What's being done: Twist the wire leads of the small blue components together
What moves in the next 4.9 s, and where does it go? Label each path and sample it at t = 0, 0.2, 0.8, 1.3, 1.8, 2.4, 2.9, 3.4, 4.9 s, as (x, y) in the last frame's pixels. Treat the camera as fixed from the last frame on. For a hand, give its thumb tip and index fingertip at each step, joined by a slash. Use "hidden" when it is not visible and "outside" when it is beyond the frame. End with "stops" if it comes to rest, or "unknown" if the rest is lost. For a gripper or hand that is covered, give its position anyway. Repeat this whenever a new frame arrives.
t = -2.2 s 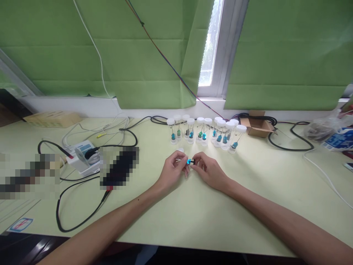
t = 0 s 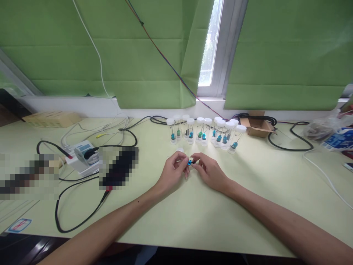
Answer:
left hand: (189, 158)/(188, 162) (190, 159)/(189, 163) (190, 158)/(189, 162) (190, 159)/(189, 163) (190, 159)/(189, 162) (189, 158)/(185, 152) stops

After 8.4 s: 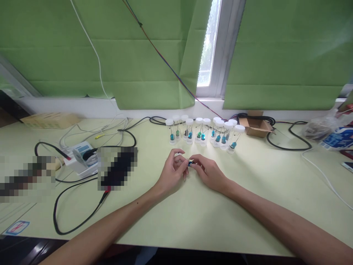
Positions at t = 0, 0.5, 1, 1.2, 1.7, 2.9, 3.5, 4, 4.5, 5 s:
right hand: (194, 165)/(189, 162) (193, 168)/(189, 163) (194, 163)/(190, 163) (192, 166)/(190, 162) (194, 164)/(190, 162) (192, 166)/(191, 165) (194, 162)/(195, 172) (192, 166)/(193, 168) (192, 166)/(193, 167) (193, 165)/(198, 171)

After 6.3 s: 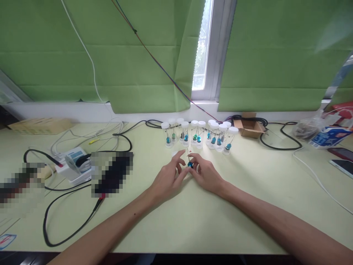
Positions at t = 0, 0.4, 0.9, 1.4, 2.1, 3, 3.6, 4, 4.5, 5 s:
small blue component with wire leads: (190, 164) (194, 159) (194, 158) (195, 156) (196, 155) (192, 155) (186, 158) stops
left hand: (186, 169)/(184, 151) (177, 152)/(169, 142) (178, 154)/(175, 153) (176, 157)/(176, 150) (177, 166)/(181, 159) stops
right hand: (191, 169)/(187, 158) (191, 162)/(192, 159) (191, 161)/(192, 160) (195, 155)/(198, 156) (200, 151)/(199, 153) (199, 149)/(195, 152) (200, 151)/(199, 153) (202, 150)/(202, 152) (201, 150)/(203, 156) (199, 151)/(202, 157)

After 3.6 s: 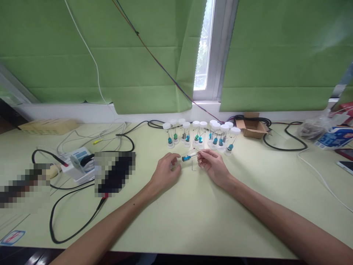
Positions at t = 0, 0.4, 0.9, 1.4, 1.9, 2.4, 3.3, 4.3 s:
small blue component with wire leads: (187, 158) (188, 158) (189, 159) (187, 159) (188, 160) (186, 161) (185, 162) (181, 164)
right hand: (201, 152)/(201, 154) (204, 151)/(204, 152) (203, 150)/(204, 156) (201, 151)/(203, 158) (201, 152)/(202, 158) (199, 153)/(202, 157) (197, 155)/(202, 157) (196, 159)/(200, 157)

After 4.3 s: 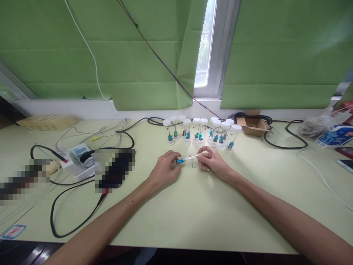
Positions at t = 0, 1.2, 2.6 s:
small blue component with wire leads: (181, 160) (178, 159) (174, 156)
thin L-shaped metal rod: (192, 164) (192, 164) (197, 149)
left hand: (177, 164)/(182, 158) (176, 163)/(181, 156) (174, 159)/(176, 153)
right hand: (196, 156)/(200, 154) (197, 156)/(198, 157) (202, 152)/(202, 156)

